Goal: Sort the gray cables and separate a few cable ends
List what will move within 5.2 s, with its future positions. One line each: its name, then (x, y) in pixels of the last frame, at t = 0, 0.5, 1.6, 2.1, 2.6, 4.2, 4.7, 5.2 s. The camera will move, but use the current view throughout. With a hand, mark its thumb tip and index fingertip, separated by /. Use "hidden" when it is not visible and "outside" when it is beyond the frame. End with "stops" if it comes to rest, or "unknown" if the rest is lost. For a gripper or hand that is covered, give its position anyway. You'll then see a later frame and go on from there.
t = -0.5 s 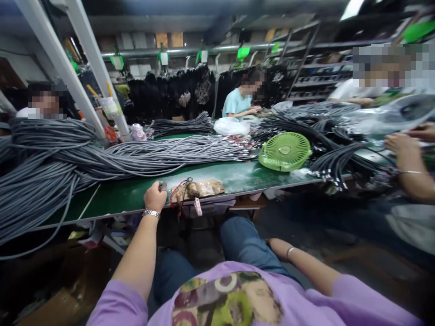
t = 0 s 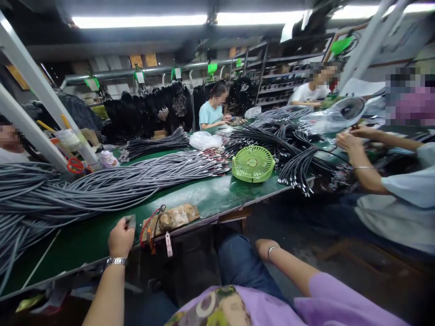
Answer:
small bunch of gray cables: hidden hidden hidden (136, 198) (118, 220) outside outside outside
left hand: (132, 221)/(133, 219) (130, 224)/(130, 223) (146, 200)/(138, 185) (142, 204)/(138, 195) (127, 220)/(129, 209) unknown
right hand: (249, 241)/(252, 242) (232, 242)/(229, 243) unknown

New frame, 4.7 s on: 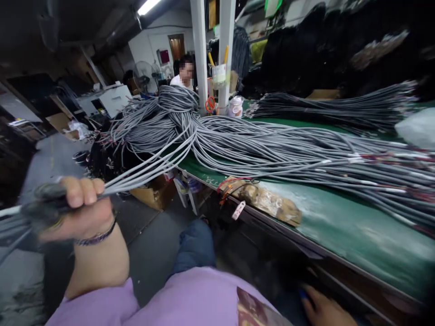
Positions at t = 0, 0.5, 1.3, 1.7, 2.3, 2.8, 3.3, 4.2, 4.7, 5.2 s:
small bunch of gray cables: (136, 177) (146, 191) (168, 224) (180, 198) (185, 200) (184, 192) (181, 199) (187, 197) (184, 192) (187, 200)

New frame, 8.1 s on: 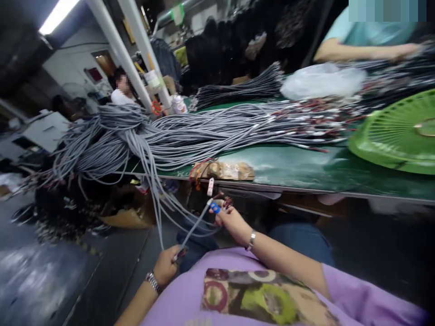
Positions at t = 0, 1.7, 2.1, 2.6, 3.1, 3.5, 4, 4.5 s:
small bunch of gray cables: hidden hidden (150, 192) (155, 189) (161, 196) (163, 200) stops
right hand: (210, 205)/(211, 213) (171, 234)/(169, 232) (235, 225)/(233, 232) (239, 238)/(239, 243) (229, 236)/(228, 241) (194, 216)/(198, 216) (196, 215)/(200, 215) (199, 214)/(203, 212)

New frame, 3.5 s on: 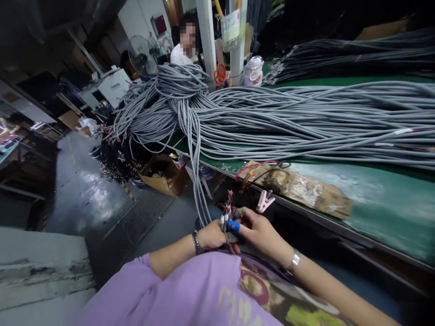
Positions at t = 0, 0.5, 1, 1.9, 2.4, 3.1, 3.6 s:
left hand: (244, 238)/(241, 242) (241, 229)/(230, 241) (235, 230)/(230, 239) (255, 232)/(244, 245) (239, 216)/(236, 223) (252, 226)/(244, 235) (250, 225)/(244, 237)
right hand: (230, 223)/(234, 223) (233, 222)/(236, 222) (237, 224)/(241, 221) (245, 225)/(252, 229) (246, 221)/(247, 224) stops

